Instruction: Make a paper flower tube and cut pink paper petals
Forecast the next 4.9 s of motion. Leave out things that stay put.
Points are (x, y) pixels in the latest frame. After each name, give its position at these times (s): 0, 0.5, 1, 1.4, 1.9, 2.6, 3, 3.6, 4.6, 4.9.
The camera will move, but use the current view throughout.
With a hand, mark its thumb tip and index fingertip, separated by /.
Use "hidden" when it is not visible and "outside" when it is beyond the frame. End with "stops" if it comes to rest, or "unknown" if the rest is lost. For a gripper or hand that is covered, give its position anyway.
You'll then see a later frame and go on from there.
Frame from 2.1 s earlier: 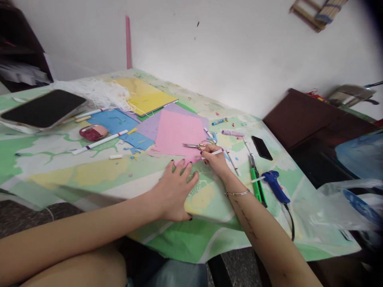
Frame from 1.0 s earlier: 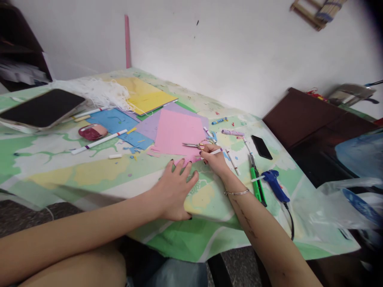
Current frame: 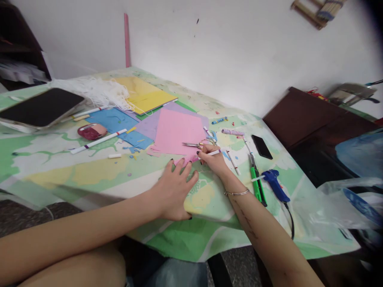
white marker with pink tip: (211, 153) (213, 152) (213, 153) (214, 152) (229, 144) (240, 137) (250, 136) (231, 138) (208, 143) (205, 144)
white marker cap: (114, 155) (114, 155) (114, 155) (114, 155) (114, 155) (114, 155) (114, 155) (133, 149) (180, 143) (181, 146)
right hand: (199, 153)/(206, 159) (201, 154)/(207, 158) (201, 154)/(207, 158) (201, 152)/(208, 157) (217, 138)/(218, 143) (234, 137)/(234, 134) (241, 135)/(245, 134) (226, 138)/(227, 135) (210, 144)/(207, 142) (207, 146)/(204, 143)

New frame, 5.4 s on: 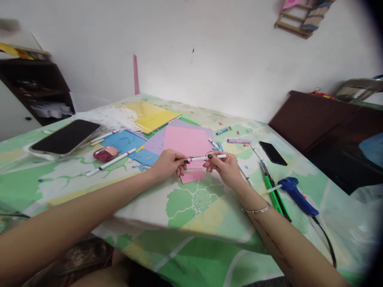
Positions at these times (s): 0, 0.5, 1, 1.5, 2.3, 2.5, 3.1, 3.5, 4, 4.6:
white marker with pink tip: (207, 158) (173, 144) (199, 184) stops
white marker cap: (187, 159) (188, 172) (188, 189) stops
gold-handled scissors: (204, 160) (207, 158) (209, 159) (214, 161) (208, 169) stops
small pink paper piece: (193, 176) (193, 176) (195, 175) (191, 164) (179, 158) (179, 159) (178, 160) (178, 160) (177, 162) (176, 166)
left hand: (186, 161)/(191, 165) (161, 145)/(160, 149) (194, 180)/(188, 170) (191, 170)/(186, 164) (188, 154)/(188, 160) (188, 155)/(188, 158) (189, 156)/(187, 160) (189, 156)/(187, 160) (188, 155)/(187, 159) (190, 159)/(188, 162)
right hand: (211, 156)/(208, 157) (217, 158)/(212, 154) (212, 169)/(214, 162) (214, 167)/(215, 155) (201, 169)/(203, 171) (202, 169)/(202, 172) (200, 170)/(202, 172) (200, 171)/(201, 173) (199, 173)/(201, 174) (197, 175)/(199, 175)

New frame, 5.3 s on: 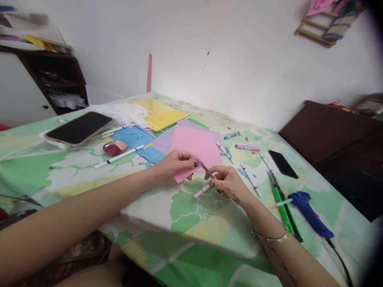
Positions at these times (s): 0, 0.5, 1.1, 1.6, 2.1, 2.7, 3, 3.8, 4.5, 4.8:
small pink paper piece: (187, 171) (187, 170) (187, 170) (187, 170) (187, 170) (187, 170) (187, 170) (186, 168) (185, 160) (185, 158)
left hand: (199, 165)/(199, 168) (201, 164)/(199, 166) (200, 163)/(200, 165) (200, 164)/(198, 167) (200, 164)/(199, 166) (200, 164)/(198, 166) (199, 164)/(198, 167) (199, 164)/(194, 169) (195, 162)/(192, 157) (196, 161)/(191, 155)

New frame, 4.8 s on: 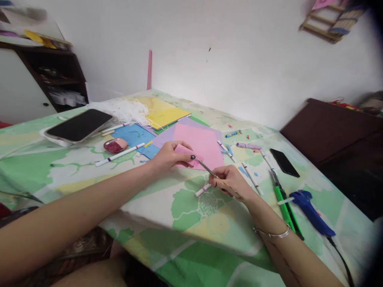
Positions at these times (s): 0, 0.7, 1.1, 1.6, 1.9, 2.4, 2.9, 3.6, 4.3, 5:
right hand: (207, 185)/(211, 185) (207, 184)/(210, 187) (206, 187)/(210, 189) (205, 192)/(207, 192) (204, 189)/(206, 190) (204, 189)/(207, 189) (204, 189)/(207, 190) (206, 189)/(206, 190) (206, 184)/(207, 186) (207, 182)/(207, 183)

